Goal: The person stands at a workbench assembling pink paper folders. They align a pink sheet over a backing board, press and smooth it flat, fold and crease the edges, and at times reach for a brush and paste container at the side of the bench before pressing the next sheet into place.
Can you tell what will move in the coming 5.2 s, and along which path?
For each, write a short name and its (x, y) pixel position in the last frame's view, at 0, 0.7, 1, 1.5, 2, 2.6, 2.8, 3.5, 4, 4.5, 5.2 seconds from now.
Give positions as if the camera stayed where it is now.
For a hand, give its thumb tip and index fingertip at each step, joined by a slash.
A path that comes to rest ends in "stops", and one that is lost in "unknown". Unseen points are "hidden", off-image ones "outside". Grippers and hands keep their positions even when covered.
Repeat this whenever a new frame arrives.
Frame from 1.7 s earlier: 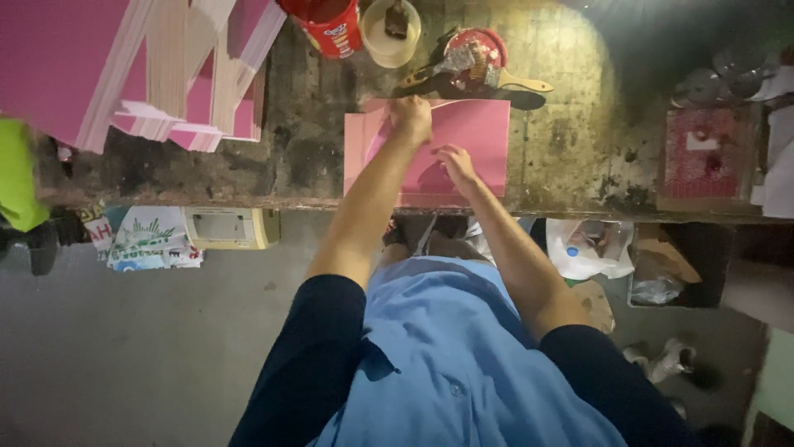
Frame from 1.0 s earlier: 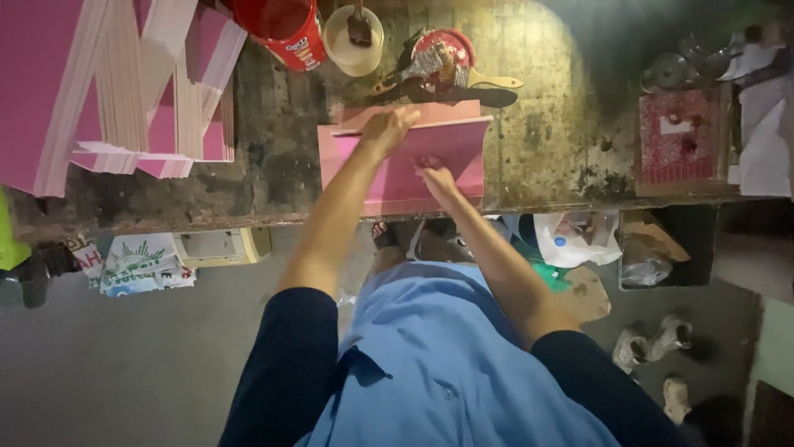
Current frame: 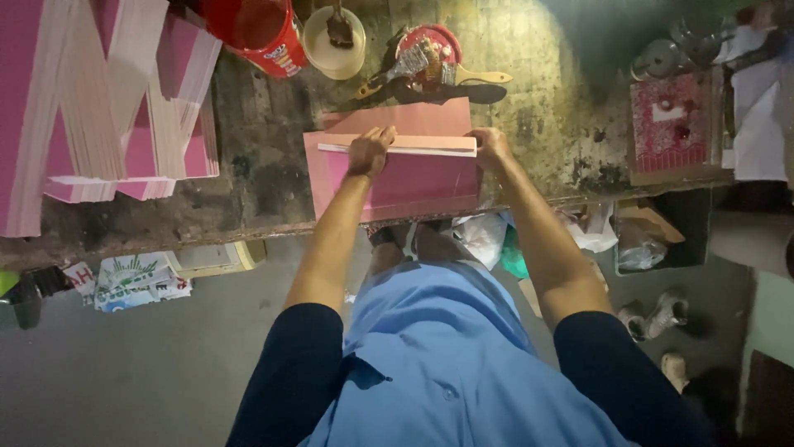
left hand: (391, 142)/(392, 144) (409, 175)/(391, 130) (413, 179)/(390, 131) (417, 177)/(391, 129) (418, 178)/(391, 128) (417, 177)/(390, 128) (417, 177)/(390, 128) (416, 176)/(389, 128) (416, 176)/(389, 128) (414, 177)/(389, 127) (392, 122)/(396, 113)
right hand: (460, 149)/(461, 141) (462, 140)/(465, 142) (456, 158)/(468, 160) (462, 182)/(468, 194) (464, 185)/(472, 196) (465, 185)/(463, 196) (466, 188)/(465, 197) (464, 177)/(480, 196) (463, 188)/(470, 202) (454, 136)/(463, 137) (467, 141)/(468, 134)

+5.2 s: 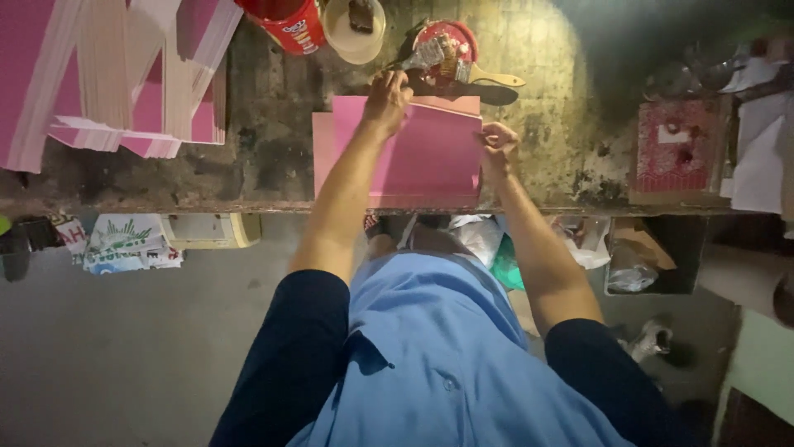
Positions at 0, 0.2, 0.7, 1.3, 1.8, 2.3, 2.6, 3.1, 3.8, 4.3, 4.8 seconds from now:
pink paper booklet with peach backing: (408, 150) (409, 156) (405, 184) (417, 246) (418, 258) (422, 275) (426, 294) (425, 307) (379, 328) (410, 268) (412, 162)
left hand: (400, 109)/(405, 100) (406, 119)/(406, 117) (406, 187)/(407, 185) (393, 205)/(401, 192) (398, 207)/(405, 195) (396, 209)/(406, 198) (398, 215)/(406, 200) (332, 375)/(342, 330) (313, 368)/(313, 355) (313, 302)/(302, 304) (341, 150)/(328, 152)
right hand: (472, 133)/(474, 127) (472, 141)/(484, 130) (438, 178)/(429, 180) (435, 250)/(435, 238) (433, 283)/(444, 264) (438, 301)/(438, 292) (438, 318)/(441, 306) (446, 306)/(432, 310) (424, 294)/(425, 291) (489, 264)/(526, 234) (496, 155)/(494, 129)

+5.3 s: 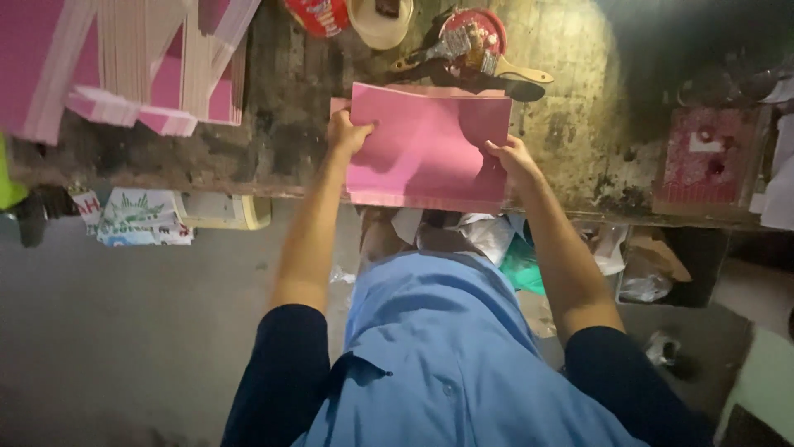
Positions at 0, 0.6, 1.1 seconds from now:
left hand: (376, 125)/(364, 115) (380, 111)/(356, 102) (377, 113)/(355, 100)

